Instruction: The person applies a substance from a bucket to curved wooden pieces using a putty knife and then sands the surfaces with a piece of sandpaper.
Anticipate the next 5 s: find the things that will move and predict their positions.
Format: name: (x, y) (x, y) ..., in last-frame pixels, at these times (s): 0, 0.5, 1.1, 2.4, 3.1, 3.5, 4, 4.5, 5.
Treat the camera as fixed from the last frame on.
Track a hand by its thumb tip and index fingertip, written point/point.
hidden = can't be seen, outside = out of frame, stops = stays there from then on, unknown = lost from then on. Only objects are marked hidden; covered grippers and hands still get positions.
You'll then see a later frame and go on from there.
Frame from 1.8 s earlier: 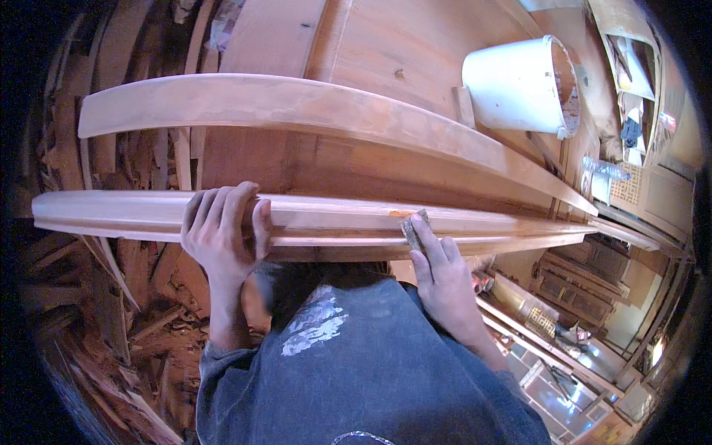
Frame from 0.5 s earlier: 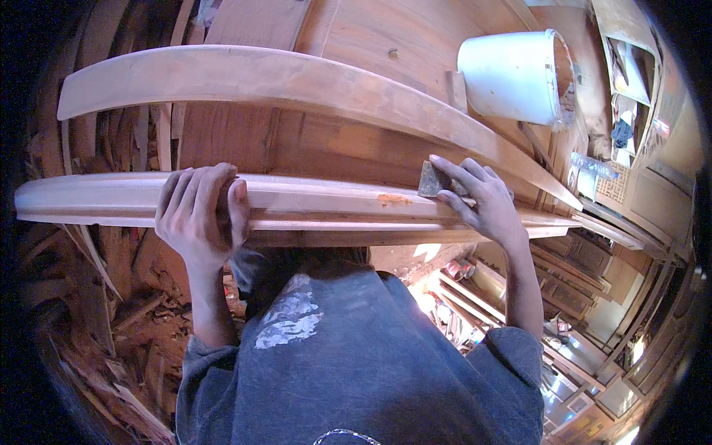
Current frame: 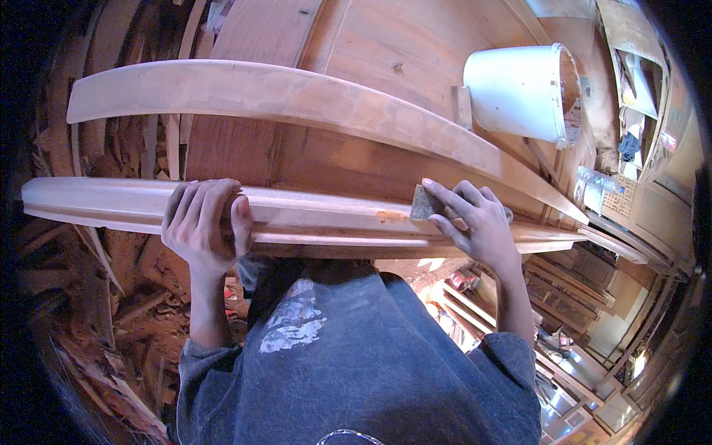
metal putty knife: (438, 206) (428, 204) (423, 203) (428, 210) (422, 202) (422, 199) (461, 186) (490, 230) (478, 241)
long grooved wooden molding: (334, 220) (336, 220) (336, 221) (330, 220) (325, 219) (327, 220) (333, 221) (380, 225) (374, 226)
left hand: (240, 192)/(232, 186) (236, 193)/(230, 186) (234, 191)/(229, 187) (239, 191)/(233, 184) (239, 191)/(233, 185) (240, 188)/(232, 184) (285, 213)/(269, 169) (372, 270)/(386, 221) (348, 245)/(375, 209)
right hand: (436, 220)/(428, 181) (429, 219)/(422, 180) (415, 218)/(412, 175) (425, 223)/(411, 193) (414, 216)/(403, 182) (417, 213)/(407, 177) (449, 195)/(456, 160) (477, 236)/(490, 209) (467, 248)/(480, 222)

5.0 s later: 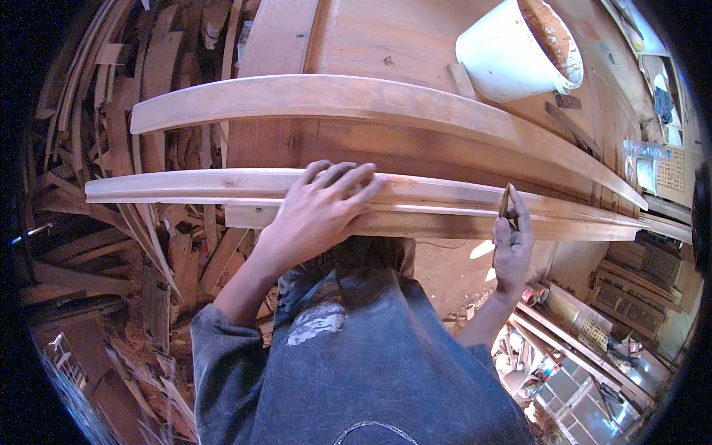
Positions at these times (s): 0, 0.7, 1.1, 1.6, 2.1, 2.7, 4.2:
metal putty knife: (508, 209) (503, 224) (434, 252) (579, 95) (562, 73) (547, 55) (497, 14)
long grooved wooden molding: (387, 192) (347, 188) (347, 188) (419, 198) (437, 201) (448, 201) (515, 112)
white bucket of filler: (517, 50) (517, 50) (517, 50) (517, 50) (517, 50) (517, 50) (469, 33)
left hand: (365, 215)/(385, 176) (401, 245)/(417, 209) (338, 270)/(345, 211) (191, 200)/(183, 175) (205, 201)/(185, 169) (238, 214)/(224, 175) (451, 31)/(447, 42)
right hand: (496, 217)/(508, 190) (493, 221)/(509, 195) (448, 239)/(422, 231) (575, 127)/(579, 115) (534, 53)/(528, 51) (561, 67)/(559, 68) (516, 31)/(515, 29)

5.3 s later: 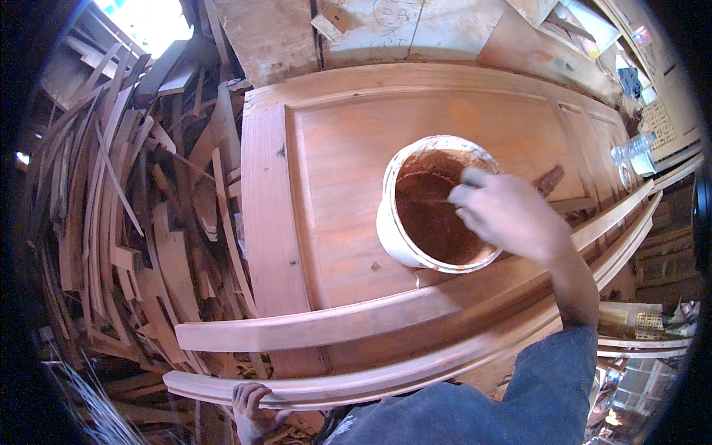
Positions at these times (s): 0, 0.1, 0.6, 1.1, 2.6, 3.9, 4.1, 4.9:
metal putty knife: (447, 201) (493, 185) (557, 280) (423, 401) (362, 398) (368, 400) (344, 400) (346, 385)
long grooved wooden molding: (445, 363) (441, 363) (409, 364) (379, 373) (338, 382) (333, 381) (328, 383) (327, 385)
left hand: (281, 407)/(262, 388) (287, 409)/(264, 386) (272, 394)/(259, 372) (280, 396)/(264, 370) (278, 387)/(266, 365) (279, 390)/(262, 364) (278, 388)/(262, 363) (271, 389)/(256, 363)
right hand: (469, 206)/(463, 195) (513, 199)/(505, 187) (572, 318)/(566, 284) (422, 421)/(421, 389) (366, 409)/(361, 388) (369, 411)/(364, 393) (354, 413)/(345, 397) (352, 398)/(348, 382)

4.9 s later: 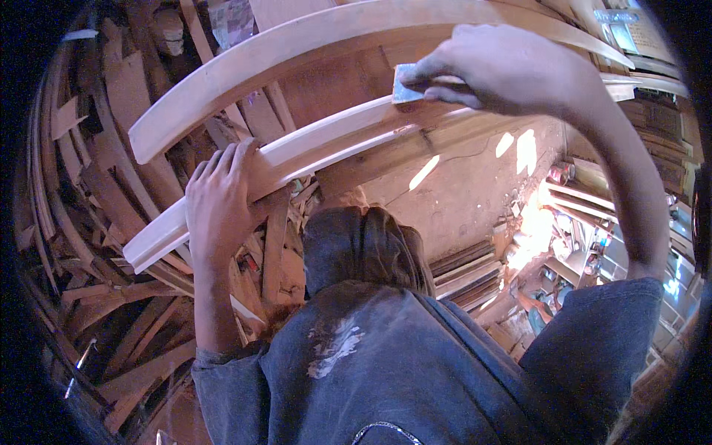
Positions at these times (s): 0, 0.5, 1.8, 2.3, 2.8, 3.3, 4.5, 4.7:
metal putty knife: (421, 83) (493, 58) (417, 172) (396, 177) (485, 142) (455, 136) (454, 125) (452, 124)
long grooved wooden molding: (378, 119) (380, 118) (383, 113) (385, 115) (387, 114) (379, 117) (363, 126) (366, 126)
right hand: (439, 100)/(419, 86) (506, 66)/(487, 57) (403, 195)/(416, 151) (417, 204)/(391, 167) (500, 162)/(484, 137) (469, 157)/(462, 140) (469, 141)/(449, 109) (467, 142)/(448, 111)

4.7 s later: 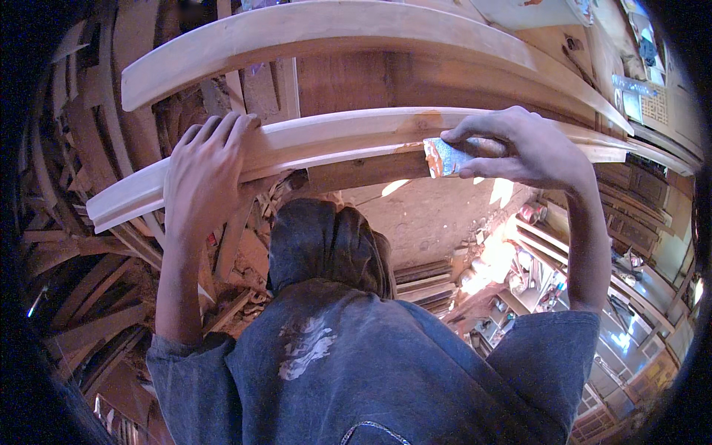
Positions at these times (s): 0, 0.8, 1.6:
metal putty knife: (459, 154) (452, 156) (485, 189)
left hand: (265, 177)/(248, 119) (272, 180)/(241, 118) (219, 197)/(188, 127)
right hand: (469, 175)/(458, 139) (461, 179)/(448, 139) (474, 213)/(478, 170)

